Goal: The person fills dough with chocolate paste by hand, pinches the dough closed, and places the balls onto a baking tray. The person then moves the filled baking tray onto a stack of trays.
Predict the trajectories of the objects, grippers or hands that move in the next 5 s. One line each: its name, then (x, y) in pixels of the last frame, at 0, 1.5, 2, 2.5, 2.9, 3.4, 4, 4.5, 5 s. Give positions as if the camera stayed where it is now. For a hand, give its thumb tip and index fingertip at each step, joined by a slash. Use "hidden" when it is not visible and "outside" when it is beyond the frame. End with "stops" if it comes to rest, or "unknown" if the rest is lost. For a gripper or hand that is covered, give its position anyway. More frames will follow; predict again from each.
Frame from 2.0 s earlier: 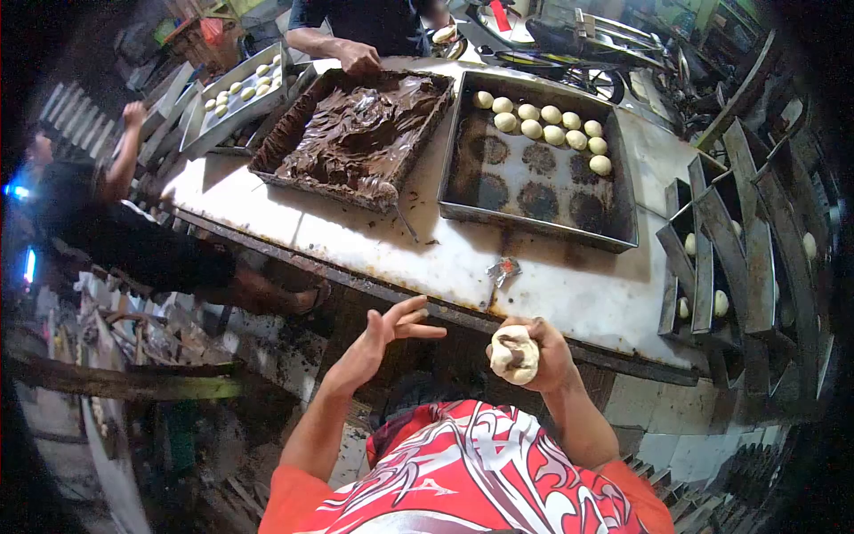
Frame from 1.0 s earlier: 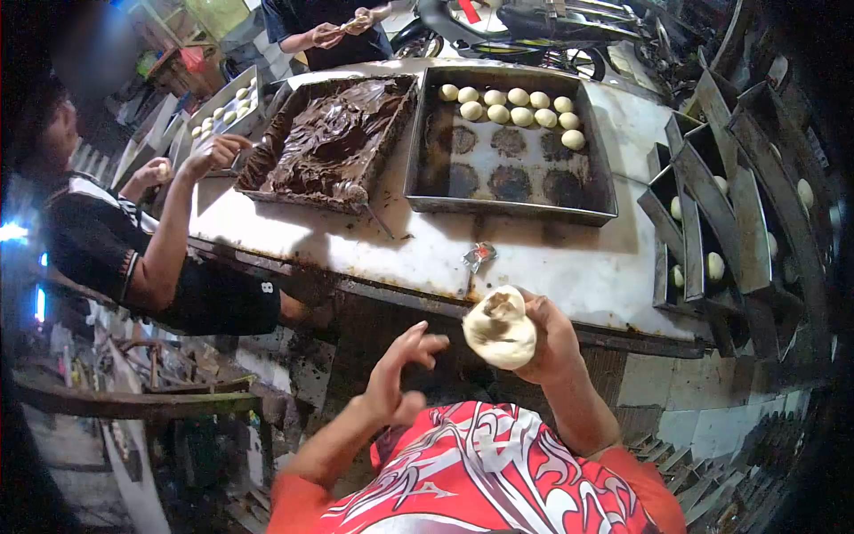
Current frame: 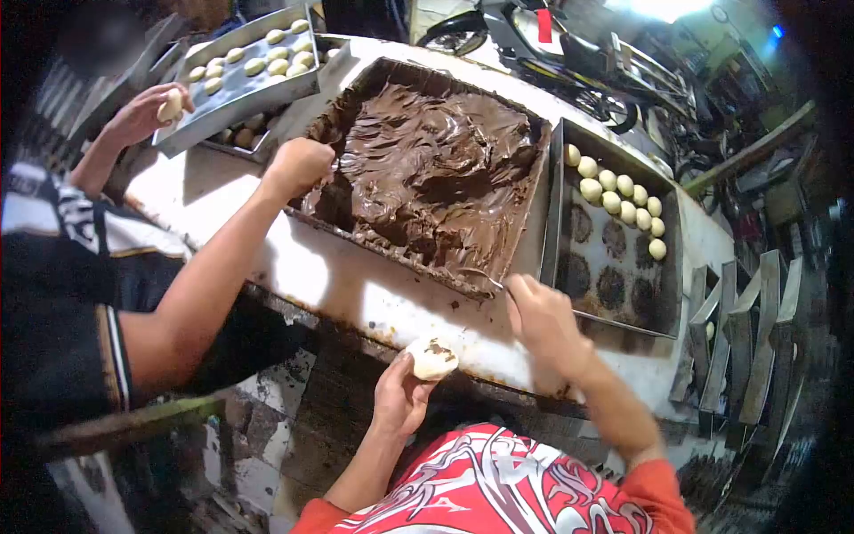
pale dough ball: (431, 358) (592, 416) (671, 404) (605, 384) (683, 417) (780, 452) (802, 419) hidden hidden
pale dough ball: (590, 190) (590, 190) (590, 190) (590, 190) (590, 190) (660, 206) (647, 390) (439, 391) (482, 340)
chocolate-coated metal spoon: (488, 279) (495, 308) stops
left hand: (403, 351)/(419, 339) (590, 411)/(582, 384) (674, 408)/(670, 386) (641, 371)/(646, 330) (624, 222)/(620, 205) (665, 220)/(674, 198) (666, 392)/(655, 370) (447, 401)/(449, 365) (470, 364)/(488, 320)
right hand: (514, 290)/(515, 279) (610, 421)/(612, 409) (674, 422)/(677, 412) (603, 376)/(601, 373) (636, 353)/(636, 354) (775, 462)/(785, 442) (803, 423)/(799, 414) (510, 317)/(529, 305) (498, 252)/(488, 231)

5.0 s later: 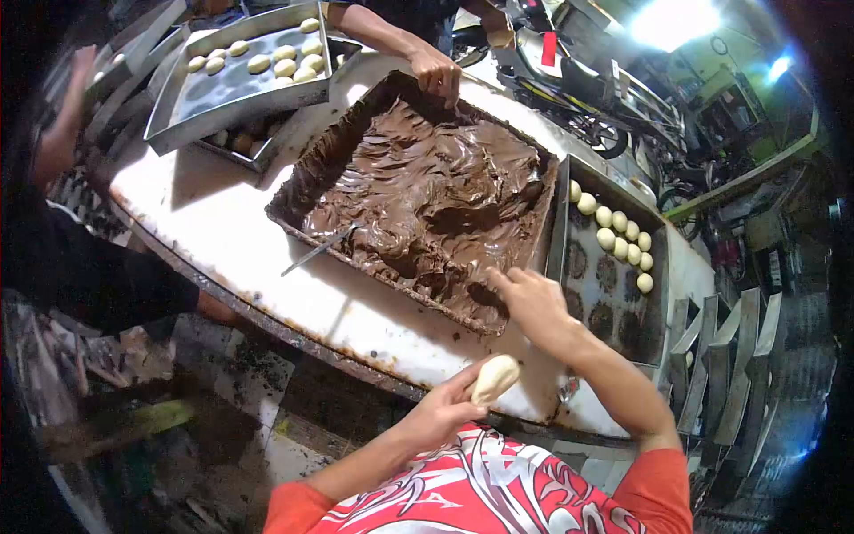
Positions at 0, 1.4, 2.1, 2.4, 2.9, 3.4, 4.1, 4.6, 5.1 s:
pale dough ball: (495, 379) (553, 431) (617, 421) (608, 421) (633, 410) (621, 418) (738, 398) (809, 369) hidden
pale dough ball: (606, 238) (606, 238) (606, 238) (606, 238) (606, 238) (606, 238) (604, 229) (644, 411) (574, 407)
left hand: (486, 403)/(501, 360) (565, 426)/(556, 388) (623, 420)/(630, 402) (633, 434)/(631, 409) (642, 412)/(653, 399) (627, 409)/(625, 387) (608, 236)/(611, 225) (651, 413)/(644, 399) (580, 416)/(569, 392)
right hand: (510, 293)/(502, 271) (580, 426)/(576, 418) (636, 450)/(645, 442) (637, 428)/(638, 416) (642, 417)/(644, 417) (623, 412)/(626, 413) (621, 421)/(627, 416) (813, 344)/(812, 338) (783, 393)/(777, 375)

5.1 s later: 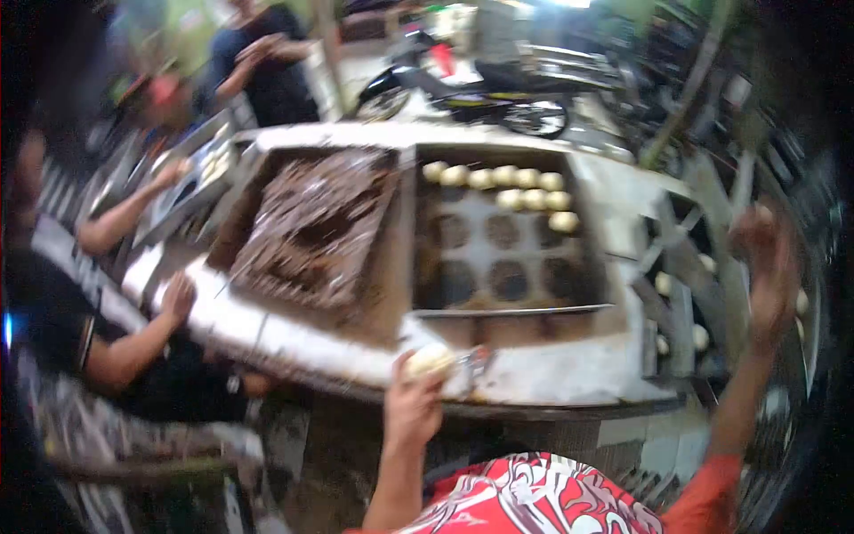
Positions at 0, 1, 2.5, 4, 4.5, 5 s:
pale dough ball: (428, 363) (299, 338) (574, 394) (619, 402) (786, 233) hidden
pale dough ball: (510, 200) (510, 200) (510, 200) (510, 193) (514, 327) (616, 311)
left hand: (429, 370)/(418, 347) (291, 341)/(308, 330) (580, 394)/(575, 372) (517, 202)/(520, 187) (512, 325)/(515, 300) (597, 324)/(600, 280)
right hand: (774, 232)/(746, 214) (326, 293)/(331, 288) (583, 414)/(590, 399) (627, 400)/(624, 387) (784, 201)/(786, 217) (633, 347)/(618, 277)

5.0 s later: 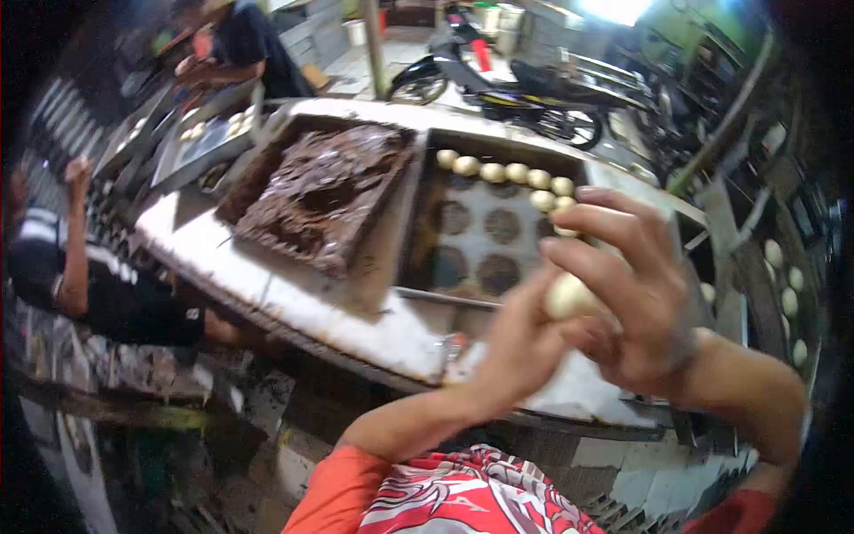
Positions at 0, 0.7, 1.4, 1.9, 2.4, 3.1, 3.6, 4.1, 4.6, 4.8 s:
pale dough ball: (571, 296) (299, 321) (220, 237) (316, 313) (498, 374) (555, 401) (726, 364) hidden hidden hidden
pale dough ball: (566, 227) (566, 227) (566, 227) (566, 227) (566, 227) (566, 227) (565, 219) (537, 291) (555, 340) (536, 343)
chocolate-coated metal spoon: hidden (284, 266) (256, 246) (341, 278) (347, 292) stops
left hand: (560, 316)/(570, 270) (294, 338)/(301, 310) (202, 246)/(221, 229) (297, 306)/(316, 290) (508, 374)/(514, 355) (535, 265)/(534, 247) (573, 238)/(582, 226) (541, 275)/(549, 266) (566, 354)/(561, 322) (535, 368)/(547, 332)
right hand: (568, 326)/(569, 253) (295, 269)/(296, 265) (266, 256)/(257, 242) (341, 284)/(340, 277) (514, 378)/(519, 365) (544, 392)/(550, 385) (564, 396)/(571, 384) unknown

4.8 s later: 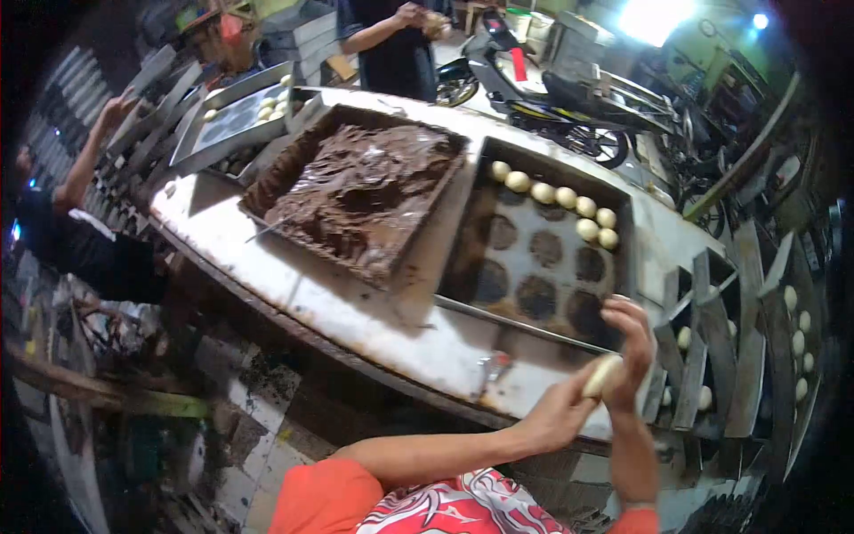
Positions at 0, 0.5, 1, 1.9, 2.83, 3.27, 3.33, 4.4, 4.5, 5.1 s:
pale dough ball: (602, 375) (344, 342) (314, 311) (371, 318) (598, 393) (587, 397) (586, 398) (794, 273) stops
pale dough ball: (587, 230) (587, 230) (587, 230) (587, 230) (587, 230) (587, 230) (590, 230) (497, 405) (532, 391) (335, 363)
chocolate-coated metal spoon: (395, 304) (375, 282) (351, 251) hidden (391, 296) stops
left hand: (592, 397)/(605, 363) (349, 348)/(348, 326) (298, 299)/(316, 291) (373, 334)/(360, 271) (609, 390)/(619, 359) (594, 236)/(597, 221) (597, 237)/(601, 219) (486, 406)/(505, 382) (555, 397)/(553, 366) (324, 362)/(337, 344)
right hand: (634, 339)/(610, 314) (378, 295)/(378, 284) (365, 261)/(367, 258) (380, 299)/(376, 283) (604, 385)/(606, 378) (604, 380)/(604, 382) (596, 388)/(598, 389) unknown

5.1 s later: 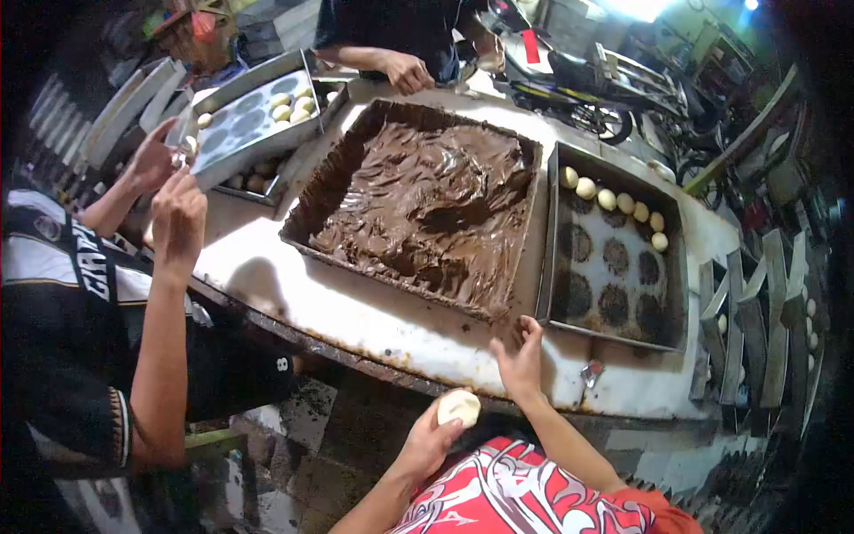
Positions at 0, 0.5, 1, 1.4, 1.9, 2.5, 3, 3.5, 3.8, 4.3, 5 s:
pale dough ball: (458, 409) (497, 387) (449, 324) (432, 352) (539, 381) (665, 390) (662, 386) (659, 382) (673, 389) (648, 311) (648, 311)
pale dough ball: (606, 199) (606, 199) (606, 199) (606, 199) (606, 199) (606, 199) (606, 199) (624, 200) (595, 346) (528, 429) (495, 371)
chocolate-coated metal spoon: (506, 330) (473, 276) (447, 315) (509, 322) (498, 339) (498, 339) (498, 339) (498, 339) (498, 339) (498, 339) hidden
left hand: (463, 417)/(462, 391) (473, 416)/(488, 364) (418, 322)/(441, 309) (411, 361)/(425, 315) (536, 379)/(531, 354) (669, 397)/(682, 375) (631, 220)/(629, 203) (632, 198)/(625, 188) (606, 349)/(598, 327) (540, 430)/(532, 416) (497, 399)/(503, 353)
right hand: (500, 338)/(524, 315) (491, 280)/(491, 271) (488, 329)/(472, 311) (514, 339)/(513, 326) (553, 415)/(554, 399) (676, 401)/(679, 392) (671, 381)/(675, 379) (667, 369)/(666, 371) (675, 394)/(675, 379) (638, 373)/(640, 365) (501, 313)/(496, 286)

